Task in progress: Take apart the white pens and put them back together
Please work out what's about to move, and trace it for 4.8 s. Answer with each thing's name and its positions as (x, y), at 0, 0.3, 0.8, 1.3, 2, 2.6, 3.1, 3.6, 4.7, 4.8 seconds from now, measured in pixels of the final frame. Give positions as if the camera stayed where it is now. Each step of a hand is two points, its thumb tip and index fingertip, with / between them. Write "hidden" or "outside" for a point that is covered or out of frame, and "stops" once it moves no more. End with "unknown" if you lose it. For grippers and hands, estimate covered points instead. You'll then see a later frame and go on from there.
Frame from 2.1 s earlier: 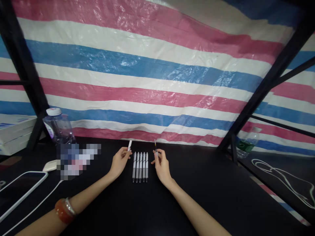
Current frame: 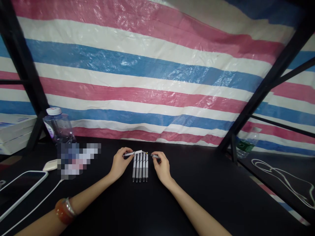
white pen: (135, 153) (135, 153) (139, 156) (141, 158) (140, 159) (139, 156) (139, 158) (140, 158) (140, 158) (139, 160)
left hand: (133, 154)/(133, 153) (133, 154)/(133, 153) (134, 156)/(135, 154) (134, 157)/(136, 156) (133, 158)/(134, 157) (132, 156)/(132, 156) (133, 157)/(133, 157) (133, 157)/(133, 157) (135, 159)/(137, 158) (137, 160)/(139, 160)
right hand: (156, 158)/(152, 155) (156, 158)/(151, 155) (153, 158)/(148, 156) (151, 160)/(148, 159) (147, 161)/(145, 159) (154, 158)/(152, 160) (154, 156)/(156, 168) (154, 156)/(155, 167) (147, 162)/(146, 153) (146, 164)/(141, 156)

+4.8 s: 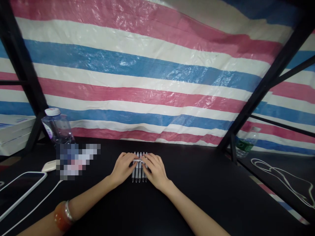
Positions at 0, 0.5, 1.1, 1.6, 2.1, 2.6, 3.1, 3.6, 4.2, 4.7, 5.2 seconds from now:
white pen: (138, 161) (140, 159) (164, 158) (163, 163) (163, 164) (162, 164) (157, 165) (146, 166) (142, 157) (140, 157) (140, 155)
left hand: (136, 161)/(138, 160) (138, 161)/(139, 154) (135, 157)/(136, 150) (135, 157)/(137, 153) (135, 157)/(137, 153) (135, 157)/(137, 153) (135, 156)/(137, 149) (139, 162)/(143, 154) (131, 151)/(131, 154) (126, 148)/(127, 156) (125, 148)/(126, 155)
right hand: (145, 164)/(141, 156) (151, 162)/(142, 155) (164, 151)/(169, 142) (165, 149)/(166, 147) (164, 149)/(165, 147) (163, 149)/(164, 146) (152, 154)/(152, 146) (143, 166)/(139, 156) (151, 158)/(152, 168) (146, 162)/(149, 162) (150, 160)/(149, 158)

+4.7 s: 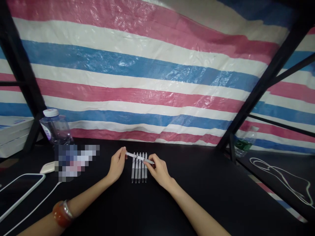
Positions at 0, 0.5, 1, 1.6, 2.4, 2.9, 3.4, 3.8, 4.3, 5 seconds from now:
white pen: (140, 157) (139, 155) (139, 155) (141, 158) (158, 156) (158, 157) (155, 162) (153, 165) (151, 169) (149, 172)
white pen: (146, 168) (146, 168) (146, 168) (146, 168) (146, 168) (146, 168) (145, 167) (139, 168) stops
white pen: (143, 168) (143, 168) (143, 168) (143, 168) (143, 168) (143, 168) (142, 167) (137, 167) (133, 169) (134, 169)
white pen: (140, 168) (140, 168) (140, 168) (140, 168) (140, 168) (140, 168) (139, 167) (134, 168) (130, 169) (131, 169)
white pen: (136, 168) (136, 168) (136, 168) (136, 168) (136, 168) (136, 168) (136, 167) (132, 155) (127, 155) (127, 156)
white pen: (133, 168) (133, 168) (133, 168) (133, 168) (133, 168) (133, 168) (134, 157) (129, 155) (123, 157) (123, 157)
left hand: (125, 148)/(127, 156) (125, 148)/(126, 156) (127, 150)/(127, 156) (135, 158)/(136, 159) (135, 157)/(136, 158) (141, 167)/(144, 160) (144, 176)/(149, 167) (142, 169)/(142, 169) stops
right hand: (146, 162)/(148, 162) (149, 160)/(148, 159) (152, 157)/(151, 162) (150, 161)/(143, 153) (158, 150)/(167, 143) (157, 151)/(166, 142) (156, 151)/(161, 145) (154, 152)/(158, 148) (150, 155)/(153, 150) (150, 158)/(149, 154)

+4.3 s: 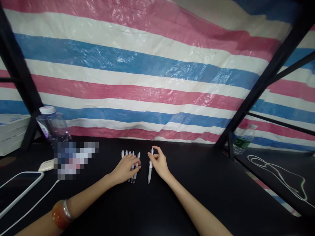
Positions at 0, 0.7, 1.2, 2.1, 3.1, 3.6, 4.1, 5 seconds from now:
white pen: (136, 167) (137, 167) (138, 167) (137, 156) (140, 154) (139, 156) stops
white pen: (129, 167) (130, 167) (130, 167) (130, 174) stops
white pen: (127, 153) (127, 154) (126, 154) (127, 176) stops
white pen: (123, 155) (122, 155) (122, 155) (124, 177) stops
left hand: (140, 166)/(140, 167) (140, 166)/(141, 166) (138, 163)/(142, 162) (135, 157)/(137, 152) (137, 157)/(141, 151) (138, 158)/(140, 154) (139, 159)/(141, 156) (139, 160)/(141, 157)
right hand: (149, 153)/(152, 148) (149, 155)/(148, 152) (150, 155)/(148, 152) (149, 157)/(148, 152) (155, 153)/(152, 145) (147, 158)/(142, 154) (145, 160)/(142, 155) (145, 161)/(141, 156)

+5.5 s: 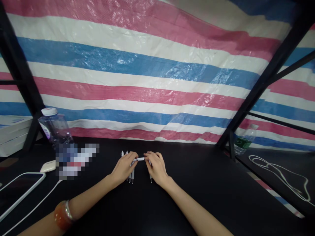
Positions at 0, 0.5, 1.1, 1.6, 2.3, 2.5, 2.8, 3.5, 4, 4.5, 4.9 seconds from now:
white pen: (140, 159) (141, 158) (142, 157) (140, 158) (141, 156) (141, 157) (139, 155) (138, 152) (131, 147) stops
left hand: (138, 160)/(139, 159) (139, 160)/(140, 155) (138, 157)/(138, 159) (136, 155)/(134, 160) (138, 158)/(138, 156) (135, 155)/(135, 160) (133, 152)/(131, 160) (135, 155)/(137, 149) (132, 151)/(132, 149) stops
right hand: (148, 159)/(143, 160) (150, 158)/(146, 159) (151, 157)/(146, 157) (149, 158)/(145, 156) (152, 156)/(147, 155) (152, 156)/(148, 155) (153, 155)/(148, 153) (158, 154)/(153, 151) (158, 151)/(160, 146) stops

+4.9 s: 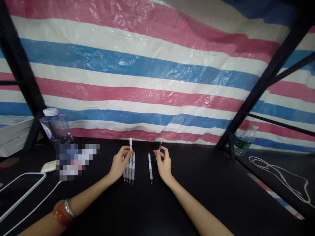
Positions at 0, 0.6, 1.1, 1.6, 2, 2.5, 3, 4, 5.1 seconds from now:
white pen: (131, 147) (136, 151) (138, 152) (140, 155) (140, 156) (140, 156) (139, 155) (140, 154) (142, 156)
left hand: (132, 151)/(132, 150) (134, 154)/(134, 152) (134, 154)/(134, 153) (133, 155)/(134, 154) (131, 156)/(133, 155) (131, 156)/(133, 155) (131, 155)/(131, 154) (132, 155)/(132, 155) (133, 155)/(134, 156)
right hand: (158, 152)/(160, 148) (159, 153)/(157, 150) (156, 155)/(151, 153) (151, 159)/(146, 154) (149, 159)/(145, 157) (148, 160)/(144, 157) (155, 155)/(152, 156) (156, 153)/(153, 158) (156, 152)/(159, 166)

